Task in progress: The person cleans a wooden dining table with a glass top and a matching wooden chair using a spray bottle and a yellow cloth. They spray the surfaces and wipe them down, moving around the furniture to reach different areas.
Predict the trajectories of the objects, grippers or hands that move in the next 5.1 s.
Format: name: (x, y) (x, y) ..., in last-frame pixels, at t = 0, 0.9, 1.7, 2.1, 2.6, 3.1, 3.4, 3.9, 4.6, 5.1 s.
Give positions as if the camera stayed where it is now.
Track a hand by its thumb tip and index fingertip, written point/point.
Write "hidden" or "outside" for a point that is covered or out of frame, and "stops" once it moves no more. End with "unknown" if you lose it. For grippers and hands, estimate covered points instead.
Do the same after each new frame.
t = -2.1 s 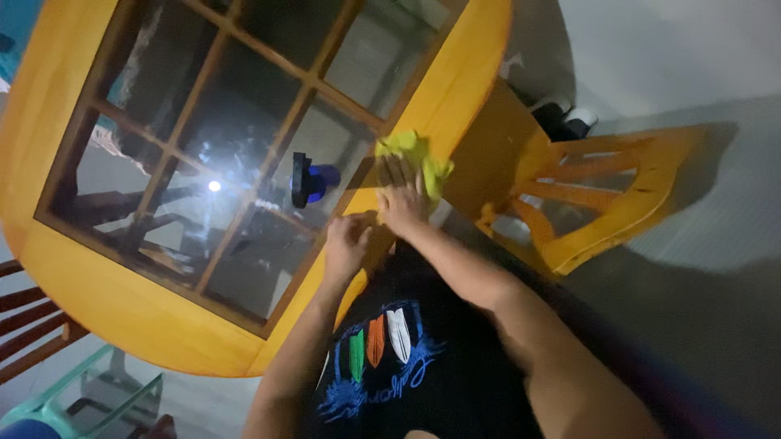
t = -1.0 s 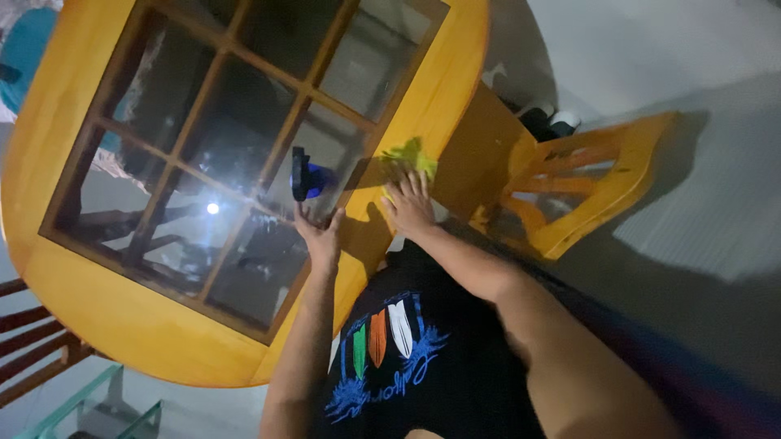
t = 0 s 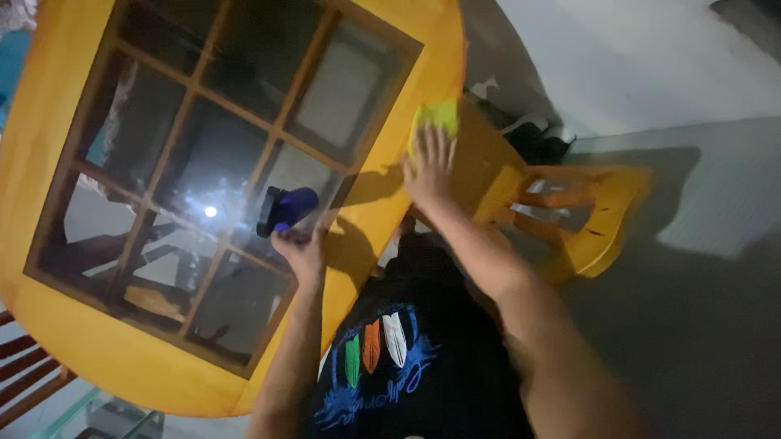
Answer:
yellow cloth: (436, 126) (433, 113) (455, 62) (453, 135) (398, 187) (390, 157) (419, 78) (441, 36) outside outside
blue spray bottle with black trigger: (288, 210) (288, 210) (288, 210) (288, 210) (288, 210) (288, 210) (288, 210) (323, 152) (385, 37) (402, 51)
left hand: (315, 223)/(284, 223) (378, 235)/(368, 215) (382, 231)/(367, 214) (385, 236)/(375, 220) (368, 251)/(365, 239) (311, 244)/(269, 228) (297, 213)/(239, 192) (348, 172)/(317, 148) (395, 69)/(374, 45) (415, 22)/(401, 11)
right hand: (403, 153)/(417, 123) (397, 136)/(397, 100) (431, 88)/(436, 57) (443, 140)/(470, 126) (380, 221)/(370, 198) (363, 181)/(360, 164) (393, 109)/(392, 78) (417, 61)/(426, 30) (400, 17)/outside (428, 9)/outside

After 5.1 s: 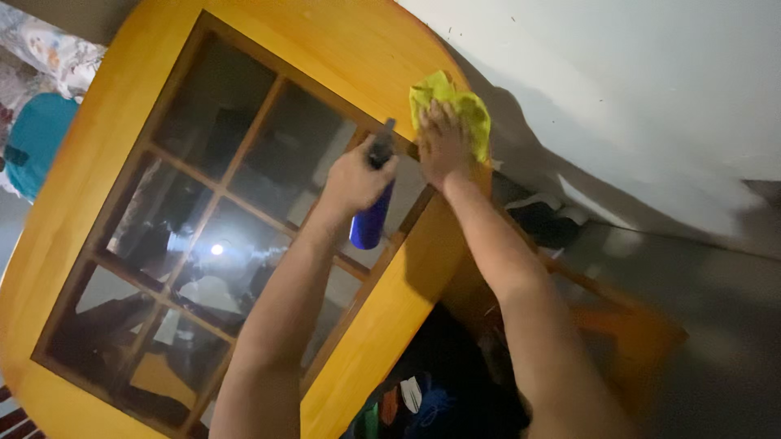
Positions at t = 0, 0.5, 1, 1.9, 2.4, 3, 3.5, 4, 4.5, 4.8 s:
yellow cloth: (449, 113) (465, 101) (420, 95) (403, 120) (363, 104) (372, 112) (474, 113) (496, 103) (424, 37) (384, 68)
blue spray bottle with black trigger: (372, 201) (350, 178) (267, 167) (158, 211) (163, 216) (211, 259) stops
left hand: (396, 159)/(386, 144) (363, 132)/(348, 123) (270, 136)/(256, 119) (152, 194)/(129, 182) (152, 204)/(121, 192) (210, 281)/(170, 293) (307, 211)/(288, 192) (307, 208)/(280, 188) (308, 206)/(284, 183) (310, 202)/(285, 179)
right hand: (420, 131)/(426, 104) (429, 105)/(441, 78) (386, 113)/(389, 88) (372, 136)/(376, 110) (337, 128)/(332, 105) (349, 140)/(342, 115) (438, 132)/(455, 106) (465, 114)/(485, 87) (400, 63)/(407, 35) (353, 96)/(355, 68)

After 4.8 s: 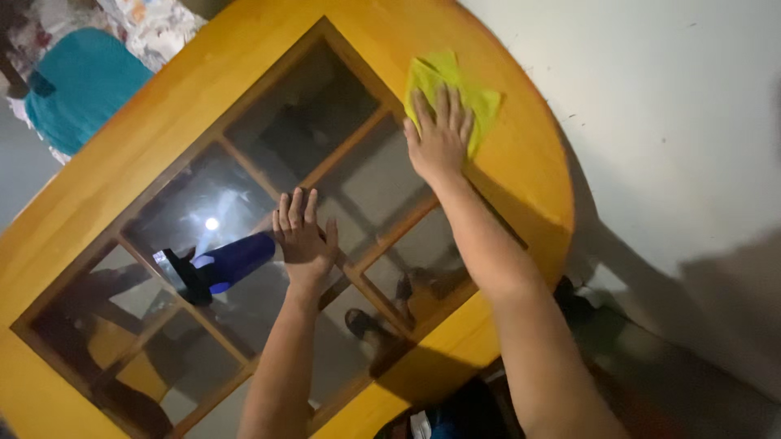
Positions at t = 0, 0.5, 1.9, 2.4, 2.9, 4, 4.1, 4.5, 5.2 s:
yellow cloth: (450, 100) (423, 68) (441, 37) hidden hidden (471, 79) (483, 68) (426, 48) (398, 28)
left hand: (333, 220)/(313, 192) (335, 213)/(314, 184) (327, 211)/(306, 184) (329, 208)/(308, 179) stops
right hand: (408, 121)/(419, 90) (384, 93)/(389, 61) (378, 33)/(394, 3) unknown

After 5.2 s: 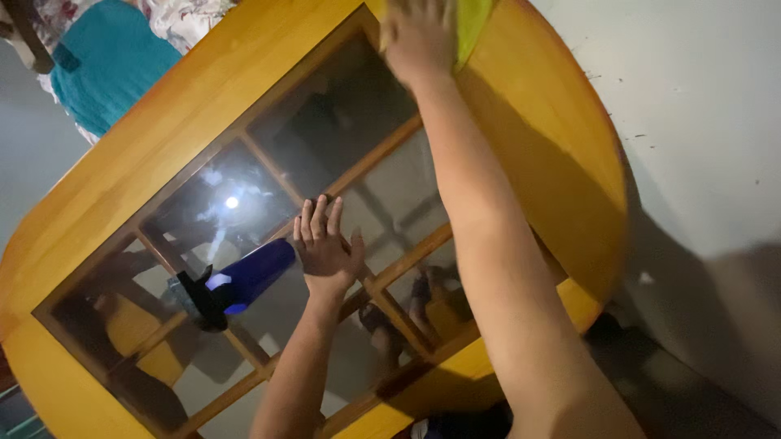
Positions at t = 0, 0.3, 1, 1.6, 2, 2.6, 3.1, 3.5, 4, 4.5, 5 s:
yellow cloth: (454, 22) (485, 57) (574, 76) (577, 116) (603, 178) (563, 214) (548, 244) (528, 268) (533, 269) (537, 262) (524, 262)
left hand: (357, 231)/(338, 201) (357, 232)/(337, 200) (354, 230)/(336, 200) (352, 231)/(332, 201) (334, 234)/(340, 211) (342, 281)/(347, 251) (341, 285)/(344, 254) (340, 288)/(342, 258) (336, 299)/(339, 271) (336, 298)/(333, 268) (330, 298)/(328, 270)
right hand: (390, 21)/outside (441, 81)/(441, 56) (520, 70)/(544, 34) (516, 121)/(538, 86) (546, 168)/(576, 133) (504, 205)/(535, 175) (488, 241)/(511, 206) (478, 270)/(502, 235) (478, 270)/(504, 236) (479, 261)/(510, 229) (472, 253)/(509, 226)

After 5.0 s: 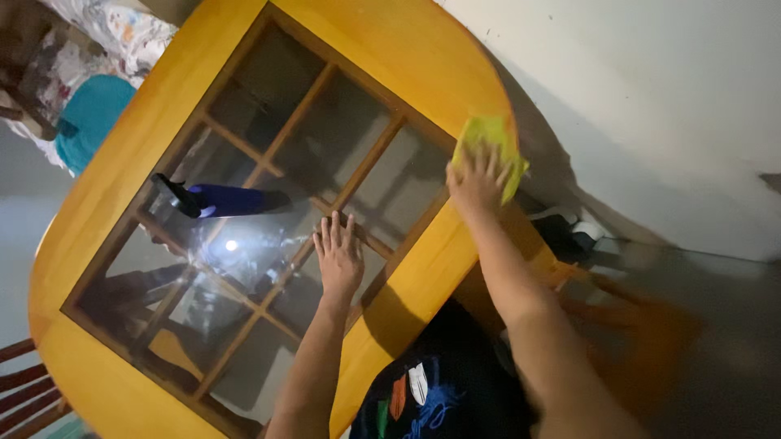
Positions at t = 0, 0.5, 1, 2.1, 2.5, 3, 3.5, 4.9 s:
yellow cloth: (489, 156) (483, 138) (484, 141) (473, 127) (388, 126) (433, 84) (373, 194) (447, 180)
left hand: (358, 238)/(351, 214) (353, 254)/(349, 225) (355, 257)/(349, 229) (361, 254)/(354, 225) (368, 256)/(354, 226) (385, 255)/(367, 225) (386, 252)/(356, 226) (369, 262)/(358, 235)
right hand: (451, 163)/(469, 137) (445, 146)/(463, 122) (450, 149)/(472, 130) (434, 148)/(440, 121) (365, 156)/(363, 128) (401, 108)/(404, 83) (366, 225)/(346, 209) (417, 206)/(420, 181)

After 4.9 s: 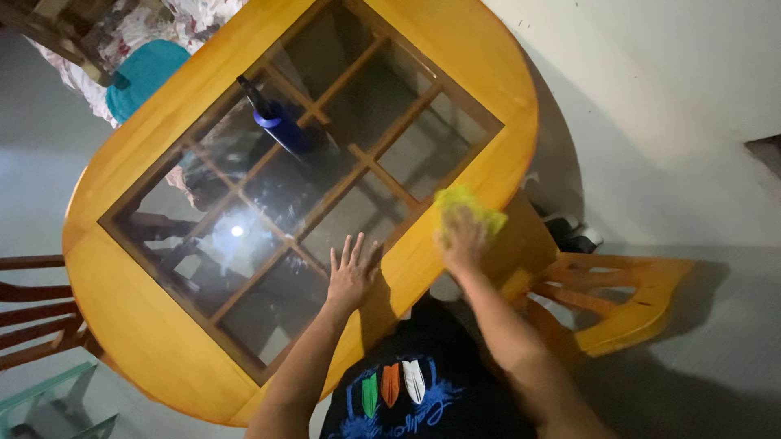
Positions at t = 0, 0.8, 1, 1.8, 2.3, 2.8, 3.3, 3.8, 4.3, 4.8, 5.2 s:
yellow cloth: (467, 216) (467, 218) (447, 221) (402, 265) (438, 217) (406, 244) (374, 266) (412, 293) (399, 314) (431, 294) (440, 290)
left hand: (378, 270)/(375, 243) (376, 276)/(378, 248) (372, 277)/(376, 250) (366, 278)/(372, 255) (368, 273)/(373, 254) (376, 265)/(383, 247) (369, 280)/(376, 263) (419, 314)/(428, 286) (402, 334)/(415, 311) (436, 315)/(446, 288) (447, 313)/(455, 283)
right hand: (435, 232)/(442, 210) (437, 233)/(448, 211) (419, 230)/(428, 208) (377, 281)/(385, 259) (405, 231)/(418, 208) (388, 262)/(393, 237) (353, 291)/(363, 260) (436, 345)/(441, 335) (438, 334)/(446, 318) (661, 349)/(728, 371) (668, 352)/(698, 348)

